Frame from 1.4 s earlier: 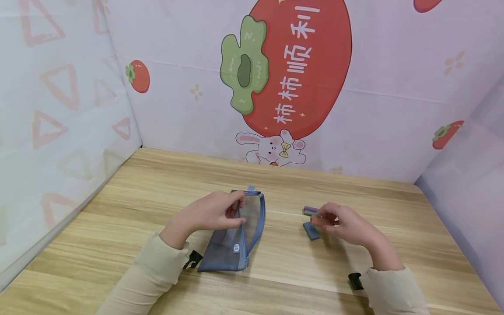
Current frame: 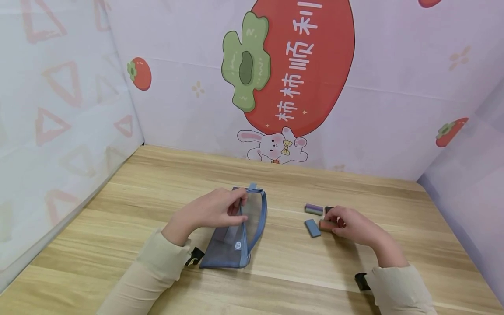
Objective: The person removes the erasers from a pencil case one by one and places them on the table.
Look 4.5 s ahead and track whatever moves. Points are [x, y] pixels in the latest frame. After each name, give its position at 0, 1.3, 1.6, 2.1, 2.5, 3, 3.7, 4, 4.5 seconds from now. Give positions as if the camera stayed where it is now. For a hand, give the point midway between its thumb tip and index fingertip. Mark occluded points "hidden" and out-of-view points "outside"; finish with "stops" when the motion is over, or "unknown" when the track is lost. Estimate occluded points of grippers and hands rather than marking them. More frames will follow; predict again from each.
right hand: [328, 229] [329, 232] [329, 232] [325, 226] [320, 222] [311, 218] [291, 217] [283, 218] [269, 219]

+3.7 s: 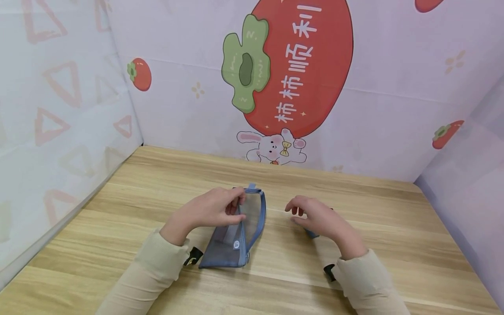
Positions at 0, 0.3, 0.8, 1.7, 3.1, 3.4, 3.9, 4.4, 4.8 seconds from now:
right hand: [290, 218] [282, 219] [269, 220] [255, 223] [239, 225] [238, 227] [238, 228] [239, 229] [241, 232]

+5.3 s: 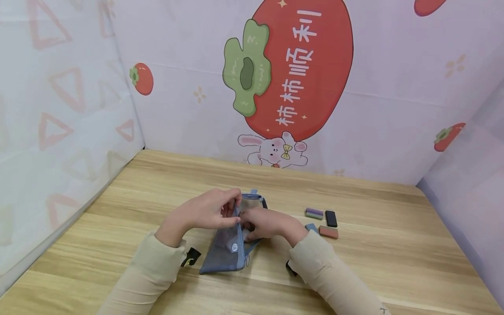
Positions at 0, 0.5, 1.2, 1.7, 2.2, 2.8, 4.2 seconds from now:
white eraser: [239, 234] [237, 235] [238, 234] [241, 233] [245, 231] [251, 229] [270, 218]
right hand: [245, 237] [243, 237] [244, 233] [245, 232] [249, 231] [255, 228] [276, 218]

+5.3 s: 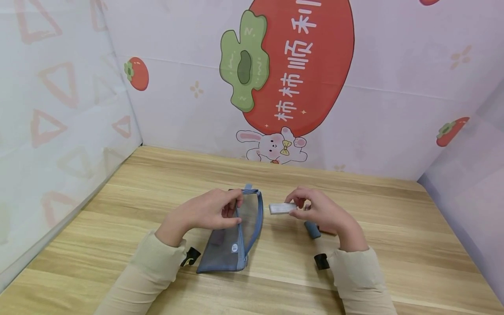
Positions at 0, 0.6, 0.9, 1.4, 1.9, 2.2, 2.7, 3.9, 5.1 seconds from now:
white eraser: [283, 208] [294, 203] [297, 202] [301, 200] [309, 199] [313, 198] [318, 197] [334, 199] [354, 213]
right hand: [289, 211] [299, 207] [303, 206] [307, 205] [315, 203] [319, 202] [324, 201] [341, 202] [360, 217]

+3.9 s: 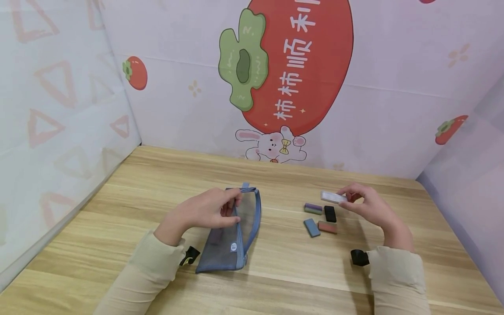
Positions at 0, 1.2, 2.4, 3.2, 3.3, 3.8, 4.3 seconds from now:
white eraser: [334, 198] [353, 212] [356, 222] stops
right hand: [341, 201] [360, 216] [362, 224] [365, 223] [365, 220] [356, 212] [343, 206]

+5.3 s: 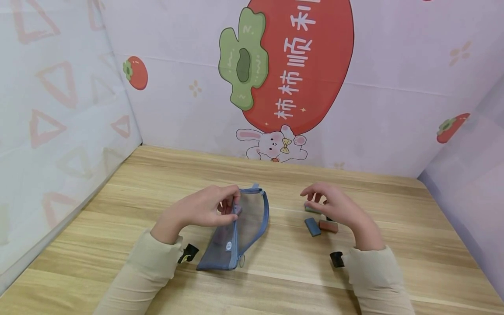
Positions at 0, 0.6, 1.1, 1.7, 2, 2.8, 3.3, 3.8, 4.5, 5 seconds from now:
pale lavender eraser: [237, 209] [237, 209] [237, 209] [237, 209] [237, 209] hidden hidden hidden [236, 222] [237, 223]
right hand: [305, 202] [286, 203] [273, 207] [259, 210] [252, 214] [240, 218] [239, 217] [239, 218] [240, 224] [244, 223]

